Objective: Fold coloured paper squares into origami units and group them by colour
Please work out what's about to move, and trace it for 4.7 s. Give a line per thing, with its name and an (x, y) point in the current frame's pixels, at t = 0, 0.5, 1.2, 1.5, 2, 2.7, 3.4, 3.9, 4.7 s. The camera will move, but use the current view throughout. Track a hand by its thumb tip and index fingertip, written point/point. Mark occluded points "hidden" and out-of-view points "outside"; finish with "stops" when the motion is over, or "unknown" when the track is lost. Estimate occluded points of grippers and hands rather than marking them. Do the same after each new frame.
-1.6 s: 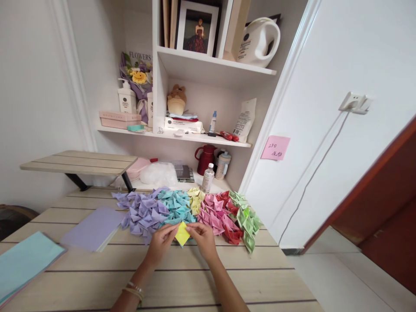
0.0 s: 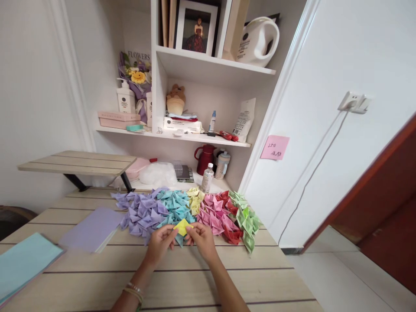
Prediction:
yellow origami paper: (182, 227) (183, 227) (181, 237) (180, 230) (182, 233) (182, 238) (178, 241) (173, 245) (177, 230)
left hand: (179, 232)/(178, 234) (179, 232)/(179, 232) (181, 235)/(181, 232) (178, 230)/(177, 231) (180, 232)/(180, 230) (182, 238)/(182, 236) (182, 236)/(182, 239) (173, 228)/(172, 230) (167, 225)/(166, 225)
right hand: (188, 228)/(186, 231) (187, 231)/(187, 229) (185, 231)/(183, 234) (187, 230)/(185, 223) (186, 234)/(185, 231) (184, 236)/(181, 233) (185, 238)/(183, 241) (178, 243)/(175, 243) (181, 236)/(181, 231)

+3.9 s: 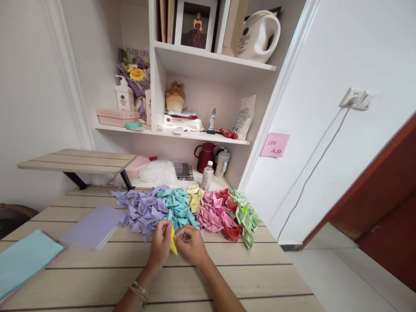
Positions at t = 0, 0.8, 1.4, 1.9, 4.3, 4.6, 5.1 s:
yellow origami paper: (173, 242) (177, 227) (172, 246) (174, 250) (190, 202) stops
light blue origami paper: (25, 261) (25, 261) (25, 261) (25, 261) (178, 229) (178, 219) (177, 215)
left hand: (173, 225)/(172, 227) (167, 222)/(166, 222) (161, 219)/(159, 217) (158, 219)/(158, 216) unknown
right hand: (178, 239)/(175, 240) (181, 233)/(181, 228) (174, 248)/(173, 234) (187, 256)/(182, 248) (200, 225)/(195, 218) (195, 235)/(194, 220) (194, 224)/(196, 214)

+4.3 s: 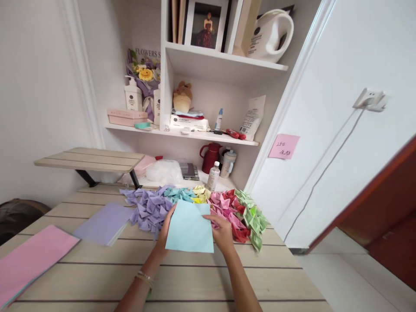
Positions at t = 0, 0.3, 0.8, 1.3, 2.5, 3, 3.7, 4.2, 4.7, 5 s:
light blue origami paper: (190, 228) (190, 218) (188, 214) (187, 211) (192, 220) (193, 217) (195, 226) (195, 228) stops
right hand: (209, 224)/(204, 218) (204, 234)/(203, 219) (204, 223)/(205, 214) (200, 226)/(197, 218) (197, 233)/(199, 218) (199, 227)/(200, 226) (198, 228)/(198, 234) (199, 231)/(199, 231) (199, 232)/(197, 229) (198, 230)/(197, 228)

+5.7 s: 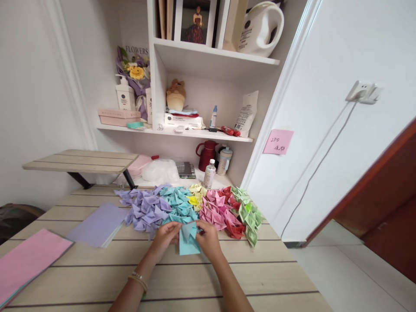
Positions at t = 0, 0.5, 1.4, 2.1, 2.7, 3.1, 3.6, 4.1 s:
light blue origami paper: (189, 239) (190, 241) (183, 244) (187, 231) (185, 228) (183, 224) stops
right hand: (195, 232)/(188, 231) (192, 232)/(189, 232) (192, 242)/(185, 235) (195, 225)/(193, 225) (192, 231)/(190, 223) (187, 233)/(186, 223) (192, 229)/(188, 225) (189, 231)/(185, 223)

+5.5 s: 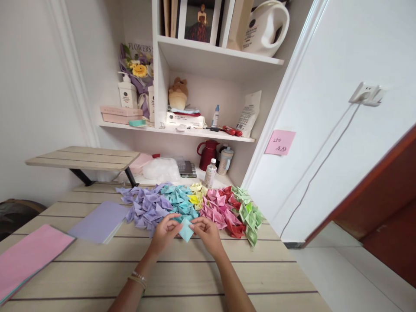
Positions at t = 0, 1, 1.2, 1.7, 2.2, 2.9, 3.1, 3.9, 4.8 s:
light blue origami paper: (186, 230) (186, 220) (185, 225) (187, 225) (186, 225) (185, 228) (186, 230) (180, 230) (180, 223)
left hand: (182, 226)/(182, 221) (184, 226)/(183, 224) (180, 225)/(180, 222) (184, 229)/(185, 220) (184, 227)/(181, 224) (185, 229)/(188, 227) (186, 232)/(187, 231) (177, 220)/(178, 219) (178, 221)/(176, 218)
right hand: (192, 227)/(191, 224) (192, 226)/(191, 226) (191, 229)/(190, 228) (193, 224)/(193, 219) (190, 228)/(189, 220) (193, 228)/(189, 222) (189, 229)/(188, 226) (186, 229)/(184, 230) (188, 229)/(188, 224)

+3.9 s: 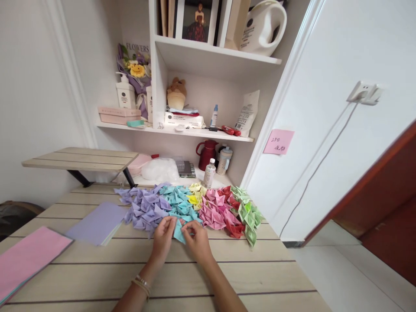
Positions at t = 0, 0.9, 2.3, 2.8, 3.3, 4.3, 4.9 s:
pink origami paper: (29, 259) (29, 259) hidden hidden (176, 219) (184, 211) (179, 210)
left hand: (176, 221)/(177, 219) (177, 221)/(174, 219) (182, 225)/(188, 230) (180, 221)/(186, 227) (176, 223)/(171, 207) (170, 219)/(169, 219) (173, 219)/(174, 213)

